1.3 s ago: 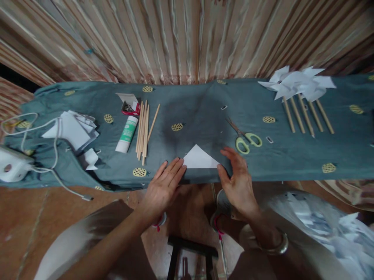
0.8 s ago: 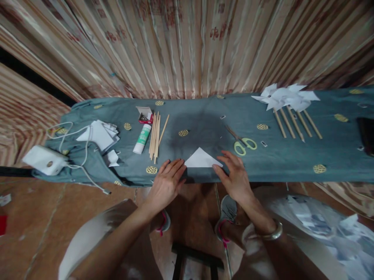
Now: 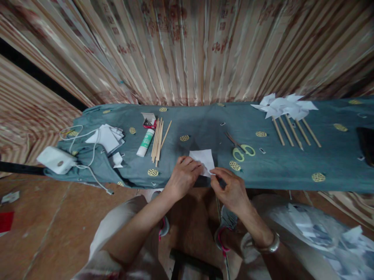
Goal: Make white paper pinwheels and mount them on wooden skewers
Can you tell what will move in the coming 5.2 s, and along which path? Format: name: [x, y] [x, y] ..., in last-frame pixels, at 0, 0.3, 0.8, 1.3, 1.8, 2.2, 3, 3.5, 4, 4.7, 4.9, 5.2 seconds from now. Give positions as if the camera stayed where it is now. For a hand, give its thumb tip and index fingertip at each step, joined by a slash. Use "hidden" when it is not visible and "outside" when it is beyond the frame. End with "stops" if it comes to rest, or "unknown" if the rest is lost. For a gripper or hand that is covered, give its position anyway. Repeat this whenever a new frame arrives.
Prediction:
white folded paper square: [203, 161] [208, 166] [207, 165] [204, 163] [202, 160] [202, 160] [202, 160] [204, 160] [205, 163] [204, 163] [205, 163] [206, 145]
left hand: [202, 171]/[204, 170] [204, 176]/[205, 174] [200, 178]/[203, 175] [195, 171]/[197, 167] [204, 183]/[211, 170] [207, 188]/[210, 169] [207, 188]/[209, 169] [206, 190]/[209, 169] [194, 188]/[199, 171] [186, 186]/[189, 176] [187, 181]/[189, 175] [195, 167]/[190, 158]
right hand: [215, 176]/[209, 173] [226, 179]/[212, 168] [219, 175]/[215, 175] [215, 164]/[214, 165] [212, 161]/[211, 161] [213, 161]/[212, 158] [213, 161]/[213, 158] [211, 166]/[214, 157] [220, 167]/[220, 157] [213, 165]/[217, 155] [213, 164]/[217, 154] [219, 150]/[221, 143]

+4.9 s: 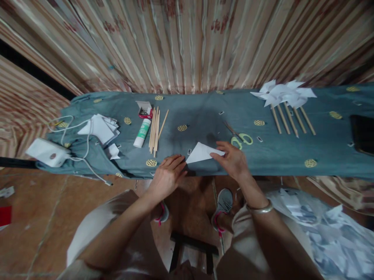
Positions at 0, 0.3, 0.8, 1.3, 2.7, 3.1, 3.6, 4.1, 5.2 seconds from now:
white folded paper square: [202, 152] [204, 134] [185, 138] [185, 133] [188, 133] [187, 134] [191, 135] [194, 138] [199, 141]
green-handled scissors: [236, 136] [236, 136] [236, 135] [228, 142] [216, 161] [215, 161] [216, 161] [217, 161] [218, 157]
left hand: [185, 171]/[187, 164] [193, 156]/[188, 147] [197, 141]/[192, 141] [199, 138]/[193, 132] [200, 140]/[196, 136] [199, 140]/[197, 136] [203, 143]/[200, 137] [206, 146]/[202, 138] [212, 150]/[208, 146]
right hand: [210, 153]/[214, 143] [217, 138]/[219, 132] [235, 137]/[234, 132] [228, 142]/[229, 138] [210, 164]/[202, 161] [208, 168]/[203, 162] [208, 166]/[204, 162] [207, 168]/[205, 164] [208, 164]/[214, 167]

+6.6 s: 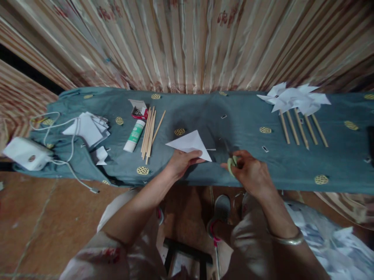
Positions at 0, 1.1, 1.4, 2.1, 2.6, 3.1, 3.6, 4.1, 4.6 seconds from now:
white folded paper square: [191, 144] [188, 148] [191, 151] [195, 160] [194, 155] [195, 142] [190, 138] [181, 134] [170, 133]
green-handled scissors: [230, 159] [238, 148] [238, 148] [238, 148] [238, 148] [233, 145] [235, 150] [222, 157] [197, 183]
thin white paper sliver: [211, 149] [271, 176] hidden hidden hidden hidden hidden hidden hidden
left hand: [203, 153]/[200, 146] [203, 160]/[193, 163] [207, 163]/[201, 163] [212, 178]/[205, 146] [193, 157]/[198, 148] [191, 136]/[190, 140] [184, 132]/[184, 135] [176, 138]/[177, 133] [161, 135]/[160, 138]
right hand: [225, 163]/[232, 156] [287, 187]/[283, 186] outside [228, 178]/[227, 157] [204, 148]/[200, 149] [236, 143]/[236, 140] [235, 159]/[239, 151] [225, 168]/[225, 156] [203, 183]/[185, 182]

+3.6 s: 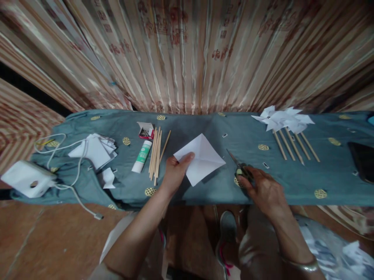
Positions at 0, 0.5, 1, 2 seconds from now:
white folded paper square: [200, 159] [194, 157] [184, 156] [189, 156]
green-handled scissors: [240, 167] [231, 177] [211, 205] [200, 208]
left hand: [195, 154]/[194, 155] [190, 161]/[188, 155] [176, 160]/[173, 161] [182, 160]/[181, 158]
right hand: [241, 176]/[244, 168] [236, 188]/[233, 174] [217, 204]/[198, 203] [200, 217]/[190, 203]

